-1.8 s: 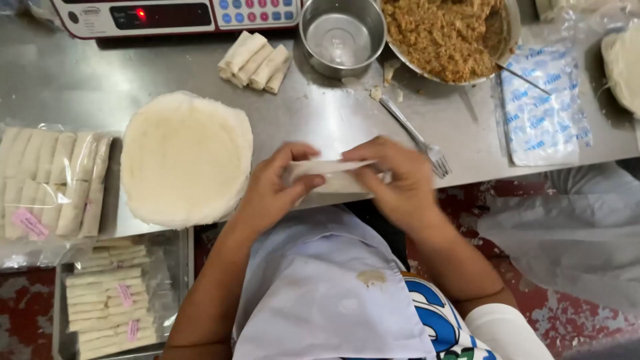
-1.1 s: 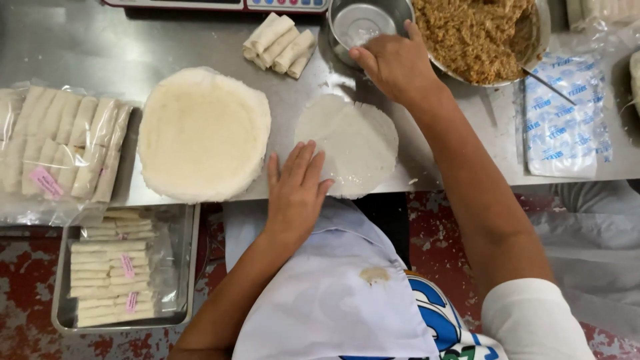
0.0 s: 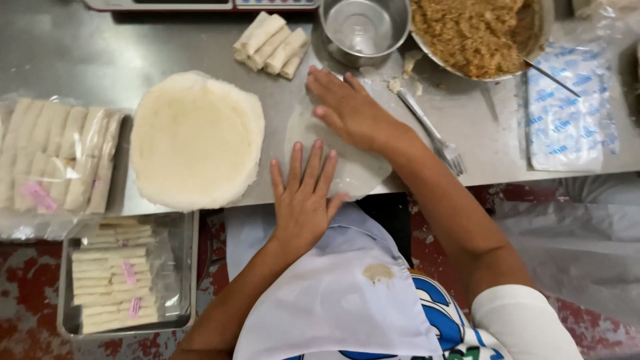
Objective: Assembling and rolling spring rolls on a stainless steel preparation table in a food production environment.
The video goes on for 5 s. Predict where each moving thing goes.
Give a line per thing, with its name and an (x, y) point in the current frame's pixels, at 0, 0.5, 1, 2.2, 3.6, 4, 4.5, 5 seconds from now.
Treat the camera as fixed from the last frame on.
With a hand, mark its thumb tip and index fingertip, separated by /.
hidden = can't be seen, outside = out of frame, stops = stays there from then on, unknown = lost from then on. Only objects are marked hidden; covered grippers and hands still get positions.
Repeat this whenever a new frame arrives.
metal filling fork: (545, 75) (528, 69) hidden (416, 130) (375, 139) (508, 52) (513, 70) (513, 70)
left hand: (350, 194)/(336, 153) (357, 187)/(359, 176) (338, 193)/(344, 166) (348, 197)/(334, 138) (339, 194)/(332, 144) (342, 166)/(338, 167) (345, 196)/(344, 186) (341, 184)/(338, 184)
right hand: (320, 112)/(309, 79) (536, 72)/(539, 62) unknown

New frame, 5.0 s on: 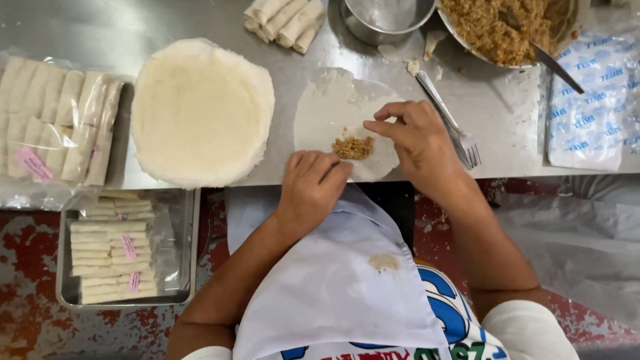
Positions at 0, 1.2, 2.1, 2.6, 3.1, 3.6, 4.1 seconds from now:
thin spring roll wrapper: (348, 126) (349, 117) (337, 114) (354, 102) stops
left hand: (351, 167)/(348, 168) (324, 127)/(322, 122) (305, 133)/(301, 132) (355, 133)/(365, 119) (367, 139)/(361, 133) (352, 142)/(361, 123) (351, 124)/(355, 125)
right hand: (389, 128)/(366, 128) (380, 129)/(379, 126) (363, 130)/(357, 121) (373, 139)/(360, 120) (359, 98)/(338, 72) (371, 112)/(367, 86) (367, 115)/(369, 111)

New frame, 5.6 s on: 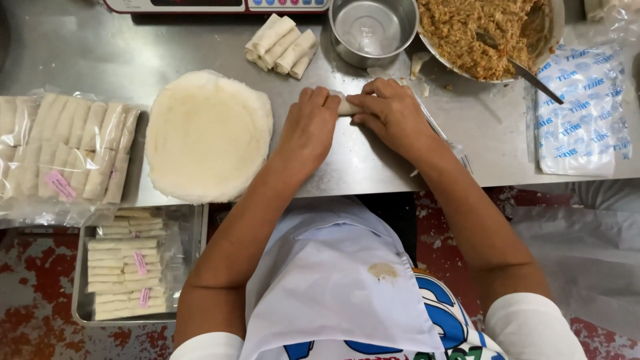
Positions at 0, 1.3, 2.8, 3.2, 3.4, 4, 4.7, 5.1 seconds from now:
bunch of round wrappers: (208, 136) (208, 136) (200, 131) (294, 130) (308, 126) (317, 127) (323, 141) (210, 123)
left hand: (332, 114)/(335, 106) (342, 143)/(362, 118) (222, 169)/(221, 166) (244, 133)/(285, 116) (269, 144)/(300, 132) (297, 164)/(282, 132) (269, 139)/(271, 139) (168, 139)/(157, 141)
right hand: (354, 115)/(350, 101) (363, 144)/(365, 137) (257, 146)/(246, 136) (323, 172)/(309, 171) (316, 187)/(311, 158) (326, 149)/(324, 143) (370, 98)/(374, 104) (545, 65)/(545, 40)

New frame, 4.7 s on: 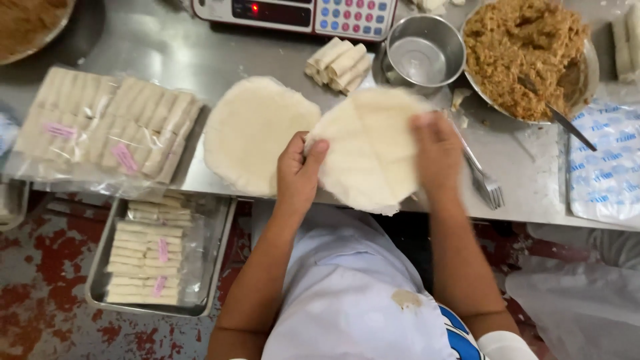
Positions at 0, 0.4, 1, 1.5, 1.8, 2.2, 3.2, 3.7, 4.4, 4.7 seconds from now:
bunch of round wrappers: (372, 150) (272, 121) (266, 126) stops
thin bunch of round wrappers: hidden (553, 82) (374, 136) (373, 136) (372, 136) (364, 129) (258, 125) hidden hidden hidden
thin spring roll wrapper: hidden hidden hidden hidden hidden (373, 167) (440, 137) (392, 127) (379, 163) (379, 160)
left hand: (321, 142)/(321, 143) (228, 129)/(217, 130) (345, 168)/(344, 157) (341, 165)/(340, 153) (351, 166)/(360, 139) (321, 168)/(337, 140) (316, 133)/(288, 101) (403, 168)/(406, 153) (359, 169)/(357, 150) (358, 154)/(361, 132)
right hand: (418, 118)/(420, 125) (585, 111)/(585, 89) (351, 178)/(364, 176) (360, 158)/(374, 135) (380, 143)/(372, 138) (402, 141)/(386, 132) (462, 116)/(455, 111) (452, 106)/(445, 100) (404, 113)/(404, 107) (400, 137)/(403, 114)

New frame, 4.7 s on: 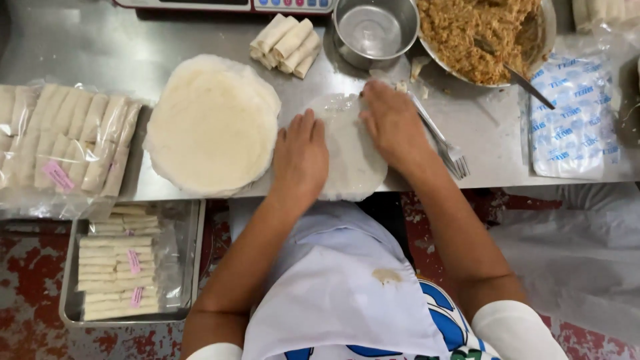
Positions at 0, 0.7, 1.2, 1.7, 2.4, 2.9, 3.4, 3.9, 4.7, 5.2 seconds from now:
metal filling fork: (516, 76) (516, 76) (516, 76) (516, 76) (564, 44) (521, 44) (524, 43) (375, 156) (516, 49) (522, 66)
thin spring roll wrapper: (342, 146) (341, 144) (339, 143) (335, 140) (339, 136) (338, 138) (338, 138) (338, 136) (339, 124) (337, 125)
left hand: (319, 142)/(319, 119) (320, 106)/(322, 90) (338, 162)/(310, 127) (352, 200)/(346, 170) (328, 171)/(348, 162) (332, 176)/(337, 174) (329, 173)/(338, 166) (342, 180)/(333, 120) (342, 143)/(339, 147) (340, 156)/(345, 134)
right hand: (361, 119)/(361, 94) (366, 123)/(363, 118) (324, 120)/(319, 90) (432, 98)/(437, 83) (599, 59)/(575, 41) (537, 48)/(536, 44) (537, 52)/(537, 40) (403, 156)/(388, 157) (528, 52)/(526, 59) (350, 158)/(351, 146)

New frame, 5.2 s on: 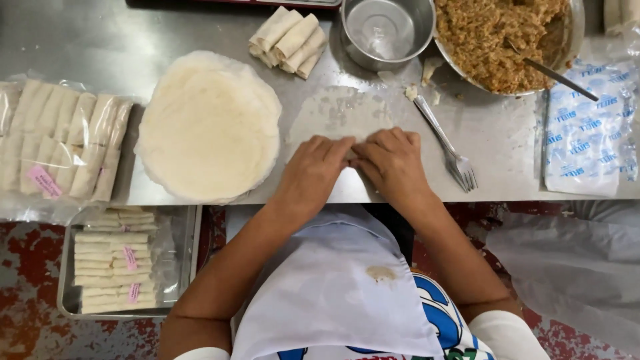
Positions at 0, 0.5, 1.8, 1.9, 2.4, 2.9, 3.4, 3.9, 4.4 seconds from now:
thin spring roll wrapper: (342, 125) (347, 125) (341, 114) (340, 114) (339, 117) (342, 120) (340, 115) (344, 106) (342, 106)
left hand: (344, 158)/(351, 136) (340, 145)/(345, 138) (352, 151)/(354, 134) (354, 154)/(355, 137) (353, 151)/(358, 140) (343, 156)/(358, 129) (337, 138)/(338, 135) (337, 120)/(336, 114) (328, 102)/(331, 105)
right hand: (354, 160)/(356, 147) (370, 154)/(368, 149) (371, 138)/(354, 109) (369, 129)/(353, 104) (345, 108)/(322, 92) (351, 96)/(332, 78) (352, 139)/(354, 133) (345, 133)/(347, 119) (353, 107)/(351, 100)

